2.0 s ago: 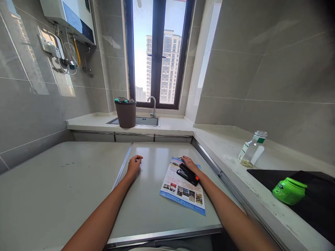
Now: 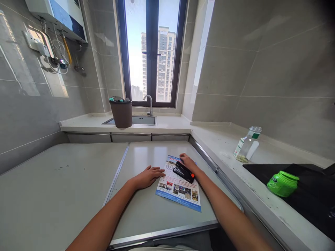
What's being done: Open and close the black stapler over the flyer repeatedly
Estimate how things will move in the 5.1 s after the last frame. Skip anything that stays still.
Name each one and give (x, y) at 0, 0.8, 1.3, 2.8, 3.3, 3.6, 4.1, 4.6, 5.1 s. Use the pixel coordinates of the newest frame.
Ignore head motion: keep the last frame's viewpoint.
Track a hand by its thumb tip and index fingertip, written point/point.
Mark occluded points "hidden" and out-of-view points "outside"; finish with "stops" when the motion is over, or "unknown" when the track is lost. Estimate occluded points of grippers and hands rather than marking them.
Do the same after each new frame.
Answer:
black stapler with red button: (184, 172) (184, 172) (184, 172) (162, 173) (140, 173) stops
blue and white flyer: (178, 181) (179, 182) (179, 182) (158, 181) (134, 184) stops
left hand: (158, 177)/(167, 175) (158, 177)/(167, 178) (158, 177)/(166, 178) (137, 160)/(141, 160) (112, 158)/(110, 157) stops
right hand: (179, 161)/(178, 161) (178, 163)/(175, 160) (178, 162)/(176, 159) (156, 163)/(155, 159) (135, 164)/(135, 159) (140, 153)/(142, 163) unknown

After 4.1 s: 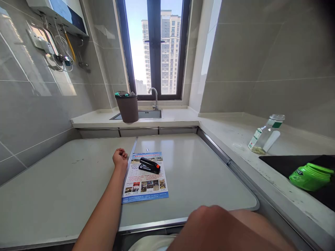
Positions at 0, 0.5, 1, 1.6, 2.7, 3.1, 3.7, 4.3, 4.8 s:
black stapler with red button: (150, 166) (149, 164) (149, 164) (174, 163) stops
blue and white flyer: (146, 176) (146, 176) (146, 176) (175, 174) stops

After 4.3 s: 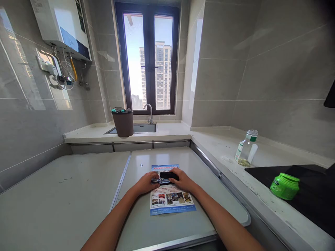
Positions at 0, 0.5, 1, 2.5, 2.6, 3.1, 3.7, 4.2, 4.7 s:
left hand: (159, 185)/(160, 181) (160, 185)/(160, 177) (158, 174)/(160, 171) (159, 171)/(159, 168) (161, 174)/(162, 172) (158, 170)/(157, 168) (144, 172)/(144, 167) stops
right hand: (170, 179)/(168, 175) (169, 179)/(168, 173) (170, 177)/(163, 176) (169, 175)/(167, 170) (167, 178)/(164, 172) (177, 166)/(174, 165) (185, 166)/(185, 166) (187, 169)/(184, 165) (183, 170)/(180, 167)

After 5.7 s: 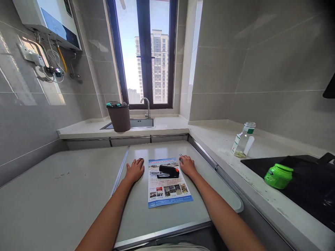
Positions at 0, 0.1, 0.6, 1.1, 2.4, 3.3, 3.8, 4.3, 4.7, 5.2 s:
left hand: (143, 166)/(145, 160) (143, 165)/(144, 160) (139, 165)/(140, 164) (139, 166)/(141, 165) (151, 161)/(153, 164) (159, 173)/(161, 171) (158, 174)/(160, 173) (155, 176)/(159, 174) (155, 175)/(158, 174) (161, 180)/(159, 173)
right hand: (181, 162)/(179, 160) (181, 162)/(179, 160) (183, 160)/(180, 159) (182, 161)/(180, 161) (180, 159)/(177, 160) (167, 174)/(164, 169) (167, 174)/(164, 169) (168, 174)/(164, 169) (170, 171)/(168, 168) (166, 177)/(164, 172)

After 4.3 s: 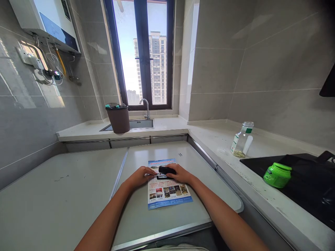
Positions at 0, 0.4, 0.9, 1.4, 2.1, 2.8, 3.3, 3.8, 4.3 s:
black stapler with red button: (167, 172) (170, 171) (166, 176) (176, 160) (179, 162) (178, 163) (175, 163) stops
blue and white flyer: (167, 183) (167, 183) (167, 183) (165, 182) (161, 188) (155, 184) (160, 187) stops
left hand: (155, 177)/(159, 175) (155, 177)/(158, 175) (160, 181)/(158, 174) (154, 173)/(154, 166) (147, 168)/(151, 167) (143, 162)/(146, 161) (146, 166)/(149, 164) stops
right hand: (167, 175)/(164, 170) (169, 172)/(167, 169) (166, 178)/(163, 173) (176, 158)/(175, 153) (180, 161)/(175, 156) (177, 164)/(172, 159) (175, 165)/(168, 159) (174, 166)/(167, 159) (175, 166)/(167, 161)

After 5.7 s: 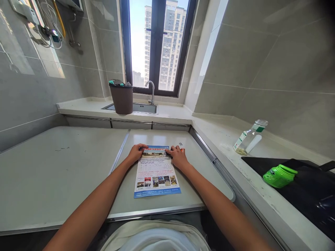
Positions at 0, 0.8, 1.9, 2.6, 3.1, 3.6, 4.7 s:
black stapler with red button: (173, 153) (174, 153) (174, 154) (176, 152) (176, 150) (177, 149) (180, 156)
blue and white flyer: (157, 170) (156, 170) (156, 170) (155, 170) (156, 170) (156, 171) (180, 167)
right hand: (173, 156)/(164, 150) (175, 153)/(168, 147) (174, 157)/(166, 151) (176, 152)/(170, 146) (176, 153)/(174, 144) (178, 151)/(178, 148) (182, 162)/(177, 155)

